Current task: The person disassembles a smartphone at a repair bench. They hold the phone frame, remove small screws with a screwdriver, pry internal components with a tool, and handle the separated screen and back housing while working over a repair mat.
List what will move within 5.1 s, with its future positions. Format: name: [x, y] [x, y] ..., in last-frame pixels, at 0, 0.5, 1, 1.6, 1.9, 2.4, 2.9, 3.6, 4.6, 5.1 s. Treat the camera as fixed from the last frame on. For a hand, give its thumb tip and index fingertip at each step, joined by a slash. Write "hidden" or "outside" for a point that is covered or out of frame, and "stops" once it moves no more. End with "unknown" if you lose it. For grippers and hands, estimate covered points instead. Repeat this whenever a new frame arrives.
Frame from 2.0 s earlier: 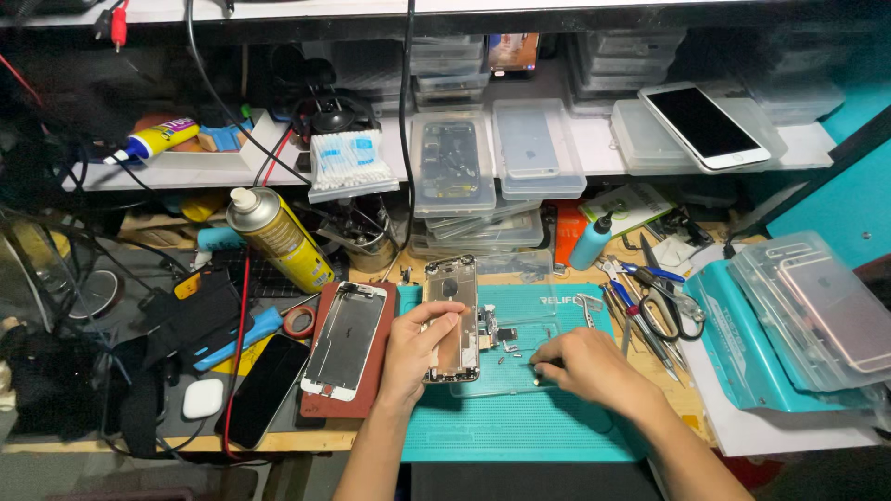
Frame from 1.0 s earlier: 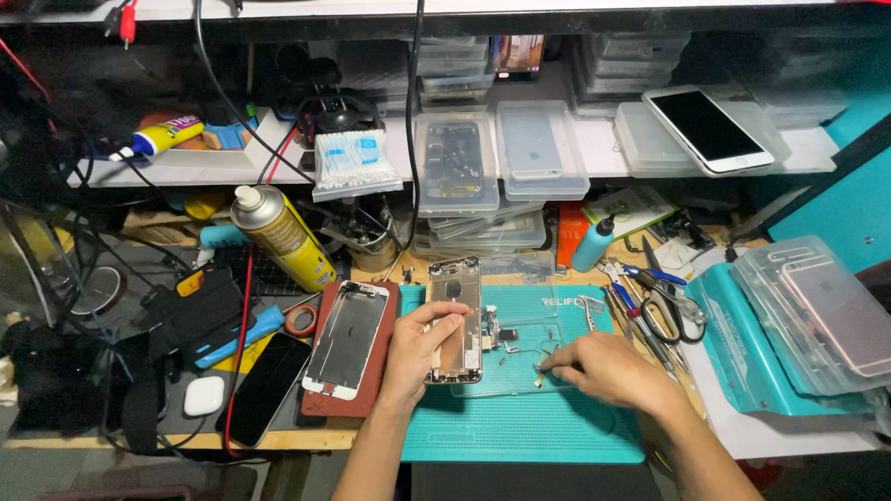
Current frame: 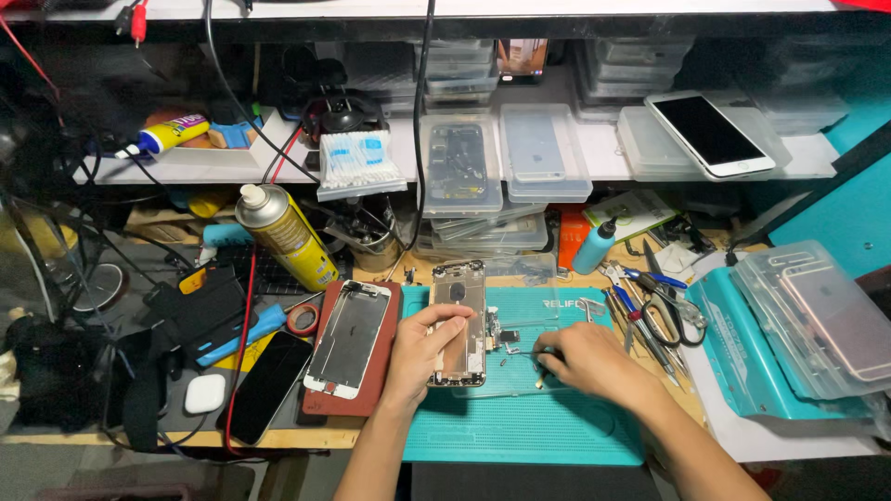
gold phone back housing: [458, 323] [457, 325] [501, 339] [503, 338] [503, 337] [503, 338] [503, 340] [510, 347] [455, 318] [449, 320]
brass precision screwdriver: [548, 360] [550, 352] [568, 341] [570, 340] [570, 342] [570, 343] [569, 345] [558, 336] [570, 338] [544, 313]
left hand: [460, 321]/[469, 316] [462, 324]/[470, 317] [511, 348]/[513, 332] [514, 347]/[513, 336] [514, 346]/[515, 337] [512, 348]/[513, 339] [514, 350]/[515, 340] [517, 355]/[475, 274] [442, 320]/[419, 277] [437, 321]/[418, 275]
right hand: [543, 360]/[538, 353] [542, 355]/[534, 343] [556, 351]/[551, 337] [558, 346]/[549, 334] [556, 346]/[545, 336] [552, 349]/[546, 338] [553, 352]/[545, 339] [543, 342]/[535, 325] [570, 341]/[549, 329] [540, 324]/[539, 327]

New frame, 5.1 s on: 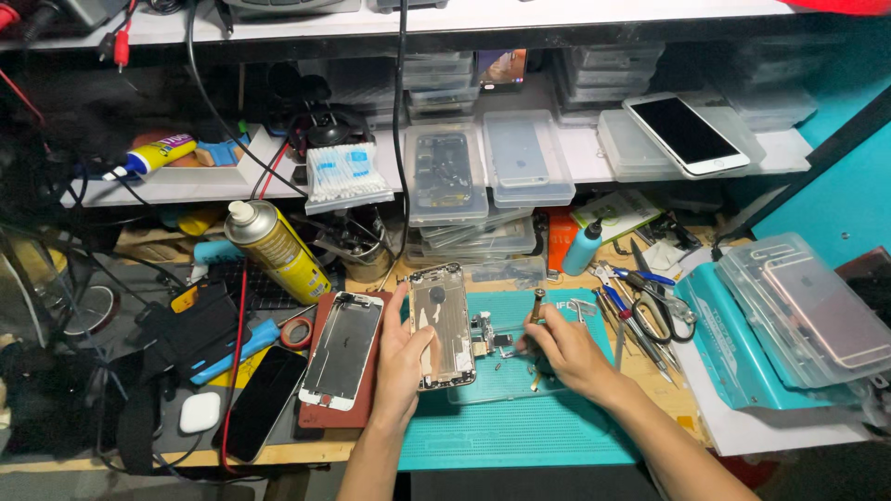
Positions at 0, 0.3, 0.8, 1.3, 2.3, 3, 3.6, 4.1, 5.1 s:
gold phone back housing: [441, 327] [442, 328] [443, 329] [443, 330] [443, 331] [491, 345] [496, 348] [496, 349] [490, 353]
brass precision screwdriver: [535, 316] [517, 330] [530, 319] [511, 336] [531, 327] [577, 316] [564, 326] [561, 329] [558, 341]
left hand: [429, 328]/[409, 284] [429, 330]/[410, 285] [429, 332]/[410, 288] [430, 332]/[412, 287] [430, 331]/[409, 286] [501, 356]/[501, 336] [507, 358]/[503, 352] [506, 358]/[501, 352] [501, 365]/[487, 339]
right hand: [531, 326]/[530, 329] [518, 340]/[523, 349] [529, 329]/[530, 341] [514, 347]/[522, 354] [521, 337]/[522, 337] [572, 329]/[574, 311] [555, 339]/[557, 322] [553, 342]/[555, 325] [550, 346]/[557, 341]

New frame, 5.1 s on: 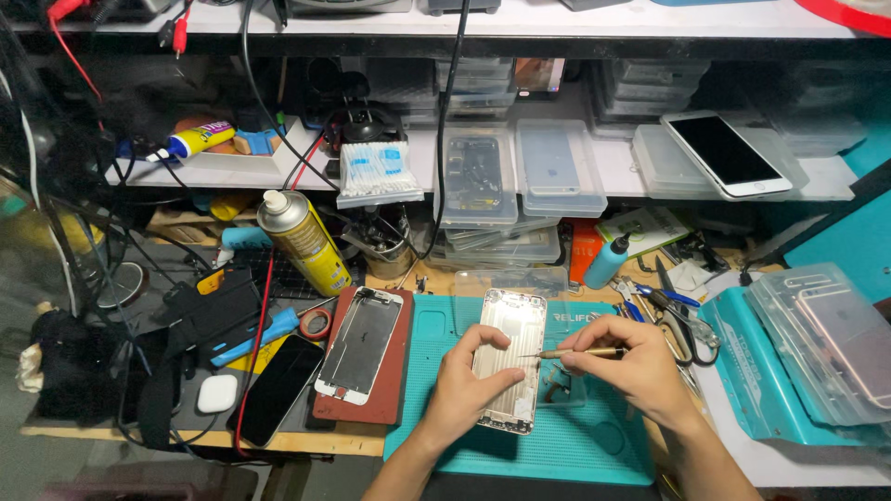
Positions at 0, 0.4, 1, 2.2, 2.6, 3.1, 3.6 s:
gold phone back housing: [510, 360] [514, 366] [516, 369] [515, 366] [523, 364] [528, 361] [544, 355]
brass precision screwdriver: [579, 354] [564, 358] [537, 356] [533, 355] [539, 354] [547, 351] [562, 345]
left hand: [520, 373]/[507, 346] [501, 362]/[483, 302] [493, 350]/[496, 308] [489, 350]/[496, 308] [497, 346]/[507, 304] [507, 343]/[515, 300] [522, 339]/[529, 296]
right hand: [571, 358]/[578, 354] [551, 363]/[549, 349] [529, 362]/[525, 346] [523, 361]/[520, 348] [530, 361]/[527, 343] [536, 353]/[539, 340] [552, 351]/[557, 333]

